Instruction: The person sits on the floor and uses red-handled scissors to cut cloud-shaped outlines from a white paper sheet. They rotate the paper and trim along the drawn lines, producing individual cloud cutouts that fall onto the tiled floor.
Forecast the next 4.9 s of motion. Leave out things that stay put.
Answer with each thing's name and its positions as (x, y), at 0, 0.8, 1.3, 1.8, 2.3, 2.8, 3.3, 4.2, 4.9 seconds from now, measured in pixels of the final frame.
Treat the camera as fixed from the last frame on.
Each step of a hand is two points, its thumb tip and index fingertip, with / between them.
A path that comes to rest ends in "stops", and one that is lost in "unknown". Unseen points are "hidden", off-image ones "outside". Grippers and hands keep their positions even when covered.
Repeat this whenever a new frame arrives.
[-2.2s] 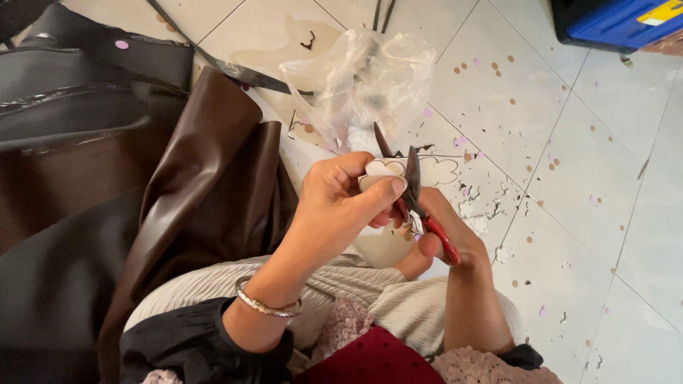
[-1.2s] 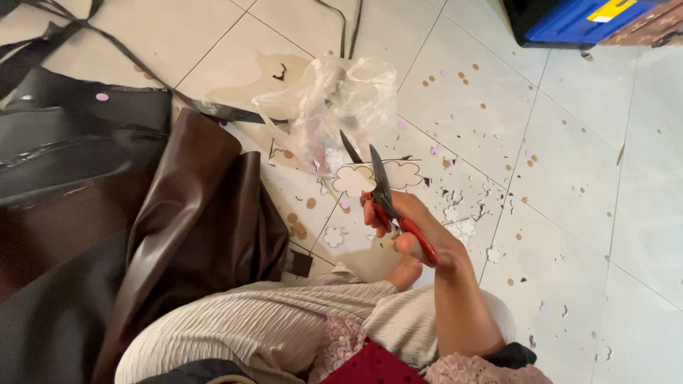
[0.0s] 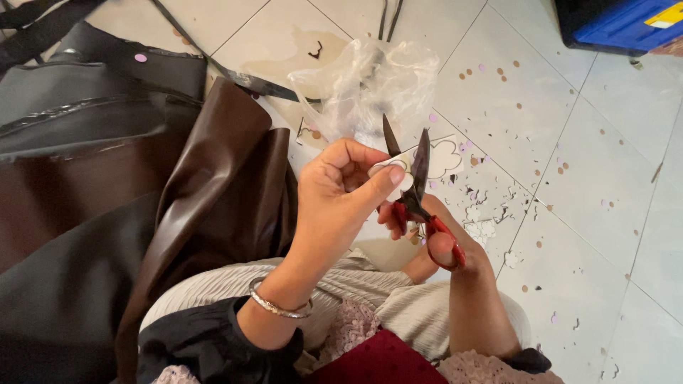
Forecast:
white paper with cloud outlines: (398, 171) (397, 177) (395, 176) (394, 179) (392, 179) (375, 166) (381, 168) stops
right hand: (452, 243)/(388, 221) (447, 249)/(409, 233) (445, 248)/(397, 227) (444, 251)/(401, 231) (443, 247)/(410, 238) (433, 244)/(383, 204) (424, 251)/(386, 216) (428, 250)/(381, 219) (429, 252)/(390, 226)

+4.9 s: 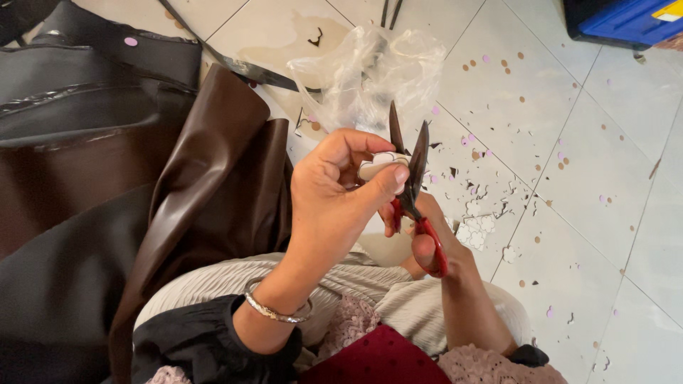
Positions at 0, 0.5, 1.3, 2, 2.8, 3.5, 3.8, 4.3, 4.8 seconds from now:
red-handled scissors: (408, 199) (412, 201) (411, 203) (411, 196) (406, 194) (414, 202) (417, 204) (422, 206) (409, 197)
white paper with cloud outlines: (384, 164) (383, 167) (375, 174) (382, 155) (382, 152) (394, 161) (394, 164) (391, 173) (356, 145)
left hand: (400, 170)/(391, 153) (398, 174)/(387, 153) (391, 187)/(357, 161) (397, 174)/(365, 132) (391, 167)/(377, 147) (403, 172)/(386, 156) (402, 177)/(389, 159) (399, 185)/(382, 162) (370, 161)/(361, 135)
right hand: (434, 249)/(391, 220) (447, 250)/(404, 227) (443, 252)/(426, 230) (400, 200)/(397, 220) (392, 192)/(390, 212) (398, 196)/(390, 189) (406, 202)/(395, 195) (408, 182)/(393, 187) (417, 226)/(398, 210)

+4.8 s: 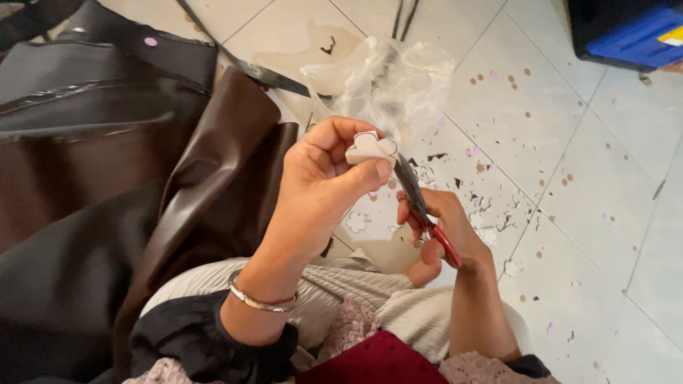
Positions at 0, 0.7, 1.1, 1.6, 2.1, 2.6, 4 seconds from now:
red-handled scissors: (417, 205) (423, 204) (430, 211) (435, 215) (450, 202) (445, 209) (447, 216)
white paper with cloud outlines: (371, 150) (372, 153) (374, 160) (369, 167) (359, 150) (368, 146) (393, 172)
left hand: (384, 167)/(376, 141) (385, 167)/(380, 157) (382, 169)/(381, 167) (378, 176)/(373, 180) (369, 156)/(368, 145) (370, 145)/(371, 134) (389, 164)/(391, 148)
right hand: (426, 234)/(405, 217) (437, 255)/(413, 215) (446, 263)/(439, 229) (448, 271)/(452, 233) (471, 258)/(437, 220) (467, 263)/(443, 237) (474, 270)/(433, 235)

